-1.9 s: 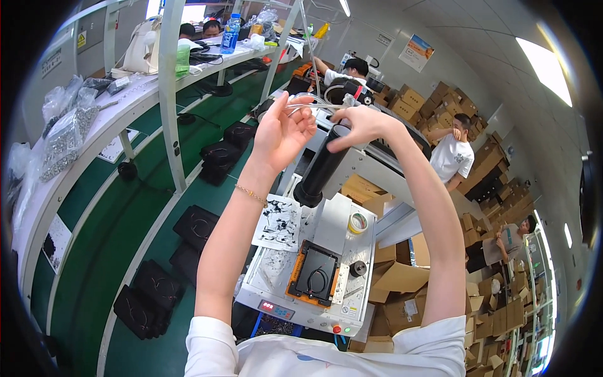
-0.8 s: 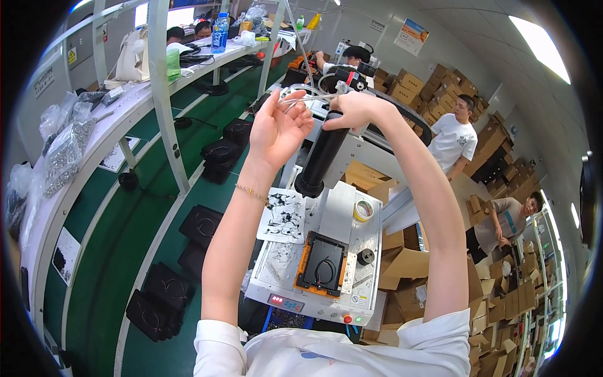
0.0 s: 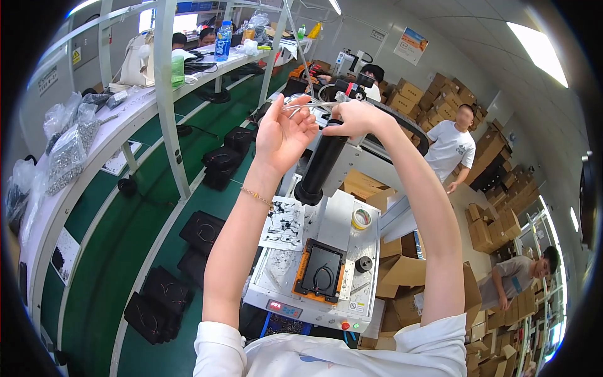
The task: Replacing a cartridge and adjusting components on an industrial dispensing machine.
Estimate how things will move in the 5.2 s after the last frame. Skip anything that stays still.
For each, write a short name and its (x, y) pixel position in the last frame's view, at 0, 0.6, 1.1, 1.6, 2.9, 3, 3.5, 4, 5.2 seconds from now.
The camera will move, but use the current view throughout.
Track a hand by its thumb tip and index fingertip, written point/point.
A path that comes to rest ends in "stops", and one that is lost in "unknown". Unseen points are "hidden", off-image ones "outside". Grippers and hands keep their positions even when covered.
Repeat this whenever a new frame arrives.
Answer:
black cylindrical sleeve: (322, 161) (320, 161) (324, 161) (324, 160) (377, 81) (407, 78) (409, 223) (379, 233) (383, 242)
clear air hose: (303, 105) (299, 103) (303, 97) (305, 97) (319, 99) (330, 102) (363, 133) (366, 151) (346, 155)
left hand: (282, 96)/(307, 97) (280, 92)/(305, 94) (277, 88)/(302, 90) (278, 88)/(303, 90) (267, 89)/(285, 93) (265, 90)/(282, 94) (268, 112)/(290, 115) (303, 164)/(301, 143) (329, 157)/(312, 151)
right hand: (332, 140)/(334, 123) (336, 142)/(338, 124) (332, 137)/(329, 120) (333, 141)/(329, 117) (395, 37)/(412, 51) (428, 32)/(442, 55) (408, 207)/(420, 207) (380, 224)/(395, 216) (313, 130)/(320, 117)

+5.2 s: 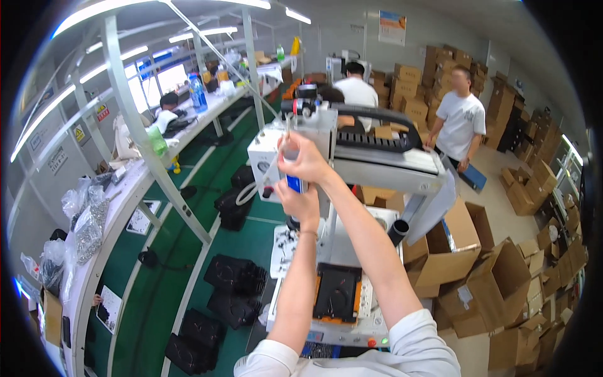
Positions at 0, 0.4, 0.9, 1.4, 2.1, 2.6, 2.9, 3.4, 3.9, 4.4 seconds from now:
left hand: (309, 182)/(291, 181) (309, 191)/(294, 182) (307, 200)/(289, 193) (309, 203)/(291, 193) stops
right hand: (276, 165)/(279, 149) (275, 164)/(280, 148) (273, 172)/(299, 158) (282, 176)/(289, 155) (277, 173)/(305, 155) (289, 174)/(287, 156) (287, 169)/(299, 150) (285, 168)/(301, 152) (290, 174)/(294, 154) (287, 171)/(281, 145)

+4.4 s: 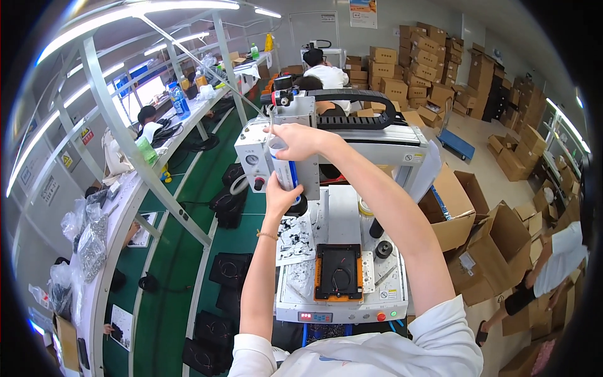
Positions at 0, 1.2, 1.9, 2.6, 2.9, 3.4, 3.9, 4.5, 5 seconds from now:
blue and white glue cartridge: (285, 170) (398, 300) (441, 338) (423, 320) (416, 325) (416, 330) (416, 334) (426, 339) (409, 358)
left hand: (301, 184)/(282, 175) (418, 290)/(409, 273) (379, 355)/(384, 346) (382, 340)/(385, 329) (380, 342)/(384, 329) (379, 342)/(380, 327) (381, 341)/(386, 326) (383, 337)/(379, 332) (386, 329)/(384, 331)
right hand: (273, 158)/(264, 134) (418, 280)/(396, 274) (449, 330)/(456, 326) (415, 320)/(424, 313) (409, 326)/(415, 319) (414, 328)/(421, 323) (430, 330)/(427, 327) (444, 342)/(438, 339) (410, 348)/(408, 350)

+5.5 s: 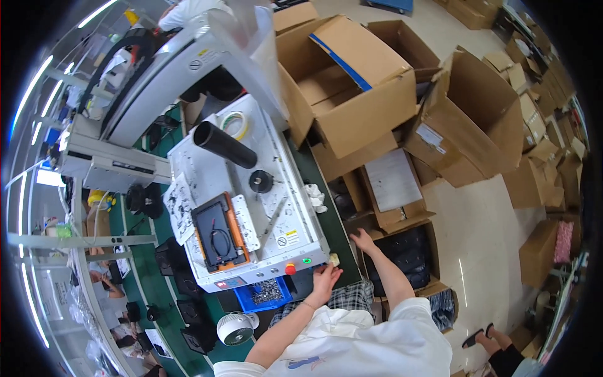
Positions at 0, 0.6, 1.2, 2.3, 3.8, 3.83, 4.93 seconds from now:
left hand: (331, 262)/(334, 264) (333, 263)/(330, 265) (340, 285)/(337, 281) (341, 294)/(338, 293) (344, 222)/(337, 214) stops
right hand: (349, 234)/(359, 226) (343, 267)/(340, 246) (349, 269)/(351, 248) (360, 242)/(361, 240) (410, 88)/(412, 89) (408, 87)/(410, 87) (391, 85)/(393, 88)

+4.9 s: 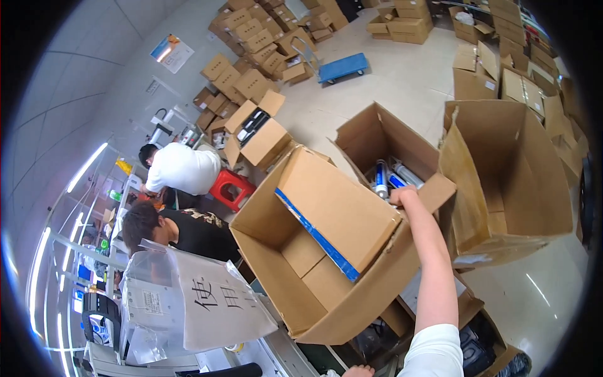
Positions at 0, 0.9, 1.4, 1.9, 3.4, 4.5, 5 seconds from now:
blue and white glue cartridge: (381, 179) (381, 179) hidden hidden outside outside outside
left hand: outside/(366, 373) outside outside outside outside outside outside
right hand: (388, 199)/(391, 197) (373, 196)/(370, 197) (389, 200)/(387, 199) (397, 179)/(397, 178) unknown

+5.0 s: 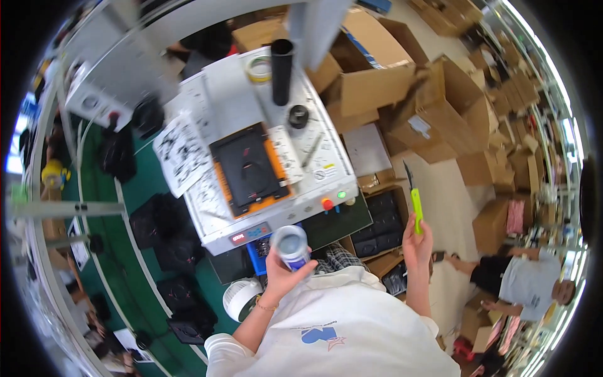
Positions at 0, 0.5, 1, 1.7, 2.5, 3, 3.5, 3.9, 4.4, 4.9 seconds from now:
blue and white glue cartridge: (292, 250) (336, 237) (336, 222) (333, 217) (328, 219) (355, 212) (378, 206) (375, 210) (366, 209) (368, 214)
knife with lime-green handle: (415, 200) (394, 233) (396, 232) (386, 229) (377, 229) (421, 211) (431, 203) (424, 207) (415, 207) (438, 206)
left hand: (312, 261)/(295, 233) (330, 229)/(334, 231) (330, 213)/(335, 216) (327, 207)/(331, 210) (322, 208)/(326, 210) (356, 207)/(356, 204) (375, 195)/(375, 197) (372, 199)/(372, 203) (361, 198)/(366, 202) (364, 204)/(366, 207)
right hand: (420, 221)/(415, 211) (385, 244)/(385, 239) (388, 236)/(388, 236) (379, 231)/(378, 232) (369, 233)/(367, 233) (416, 213)/(414, 210) (431, 207)/(426, 201) (423, 211)/(418, 206) (415, 213)/(413, 210) (438, 217)/(436, 215)

